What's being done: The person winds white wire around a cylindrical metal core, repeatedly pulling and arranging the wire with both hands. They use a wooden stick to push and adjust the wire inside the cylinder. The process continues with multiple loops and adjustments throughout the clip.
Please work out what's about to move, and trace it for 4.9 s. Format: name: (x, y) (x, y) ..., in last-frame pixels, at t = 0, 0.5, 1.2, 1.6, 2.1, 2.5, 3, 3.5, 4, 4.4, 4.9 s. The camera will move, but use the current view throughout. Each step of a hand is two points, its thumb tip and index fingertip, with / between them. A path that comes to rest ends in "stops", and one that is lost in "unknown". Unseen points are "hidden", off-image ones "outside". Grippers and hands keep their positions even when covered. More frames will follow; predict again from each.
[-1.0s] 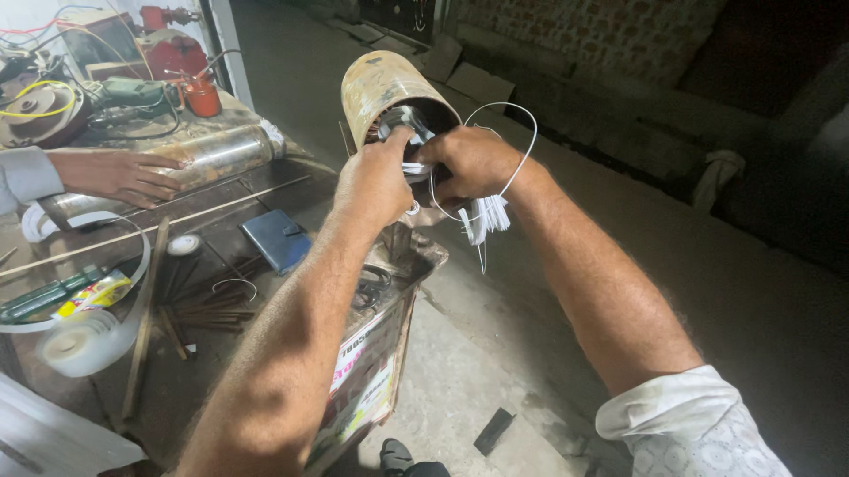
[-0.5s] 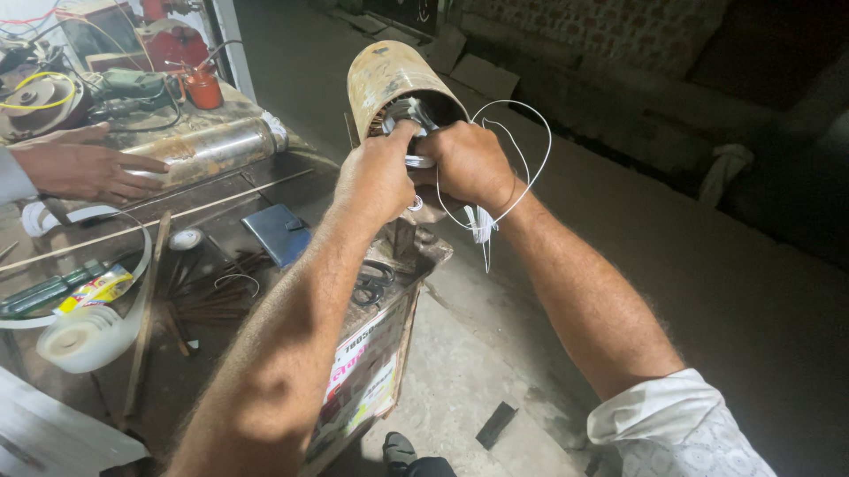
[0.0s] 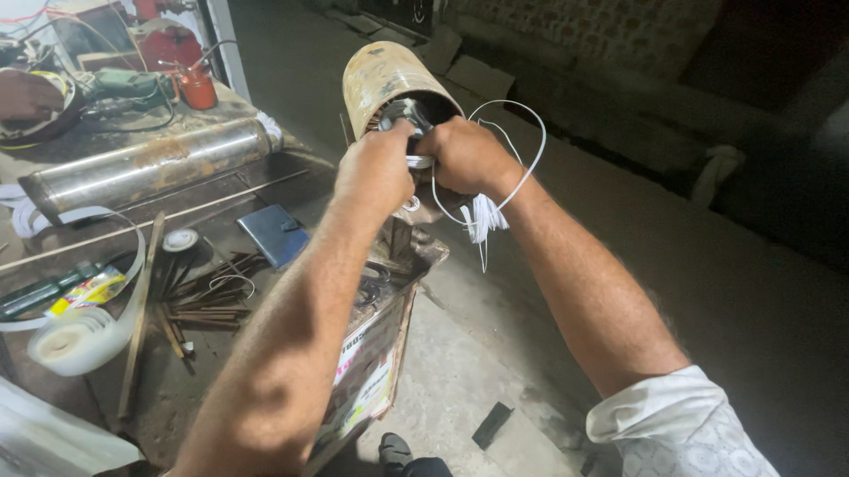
left hand: (402, 178)/(408, 134) (410, 162)/(413, 147) (414, 145)/(415, 147) (413, 157)/(412, 148) (418, 168)/(403, 164) (416, 165)/(411, 159) (414, 173)/(390, 138) (408, 179)/(392, 164) (404, 177)/(398, 157) (404, 169)/(402, 173) (401, 183)/(401, 169)
right hand: (441, 170)/(425, 164) (435, 172)/(418, 157) (440, 175)/(437, 164) (435, 165)/(428, 147) (433, 178)/(425, 159) (420, 163)/(423, 152) (422, 173)/(434, 164) (423, 189)/(432, 163) (425, 179)/(429, 161) (434, 174)/(434, 163) (434, 190)/(435, 177)

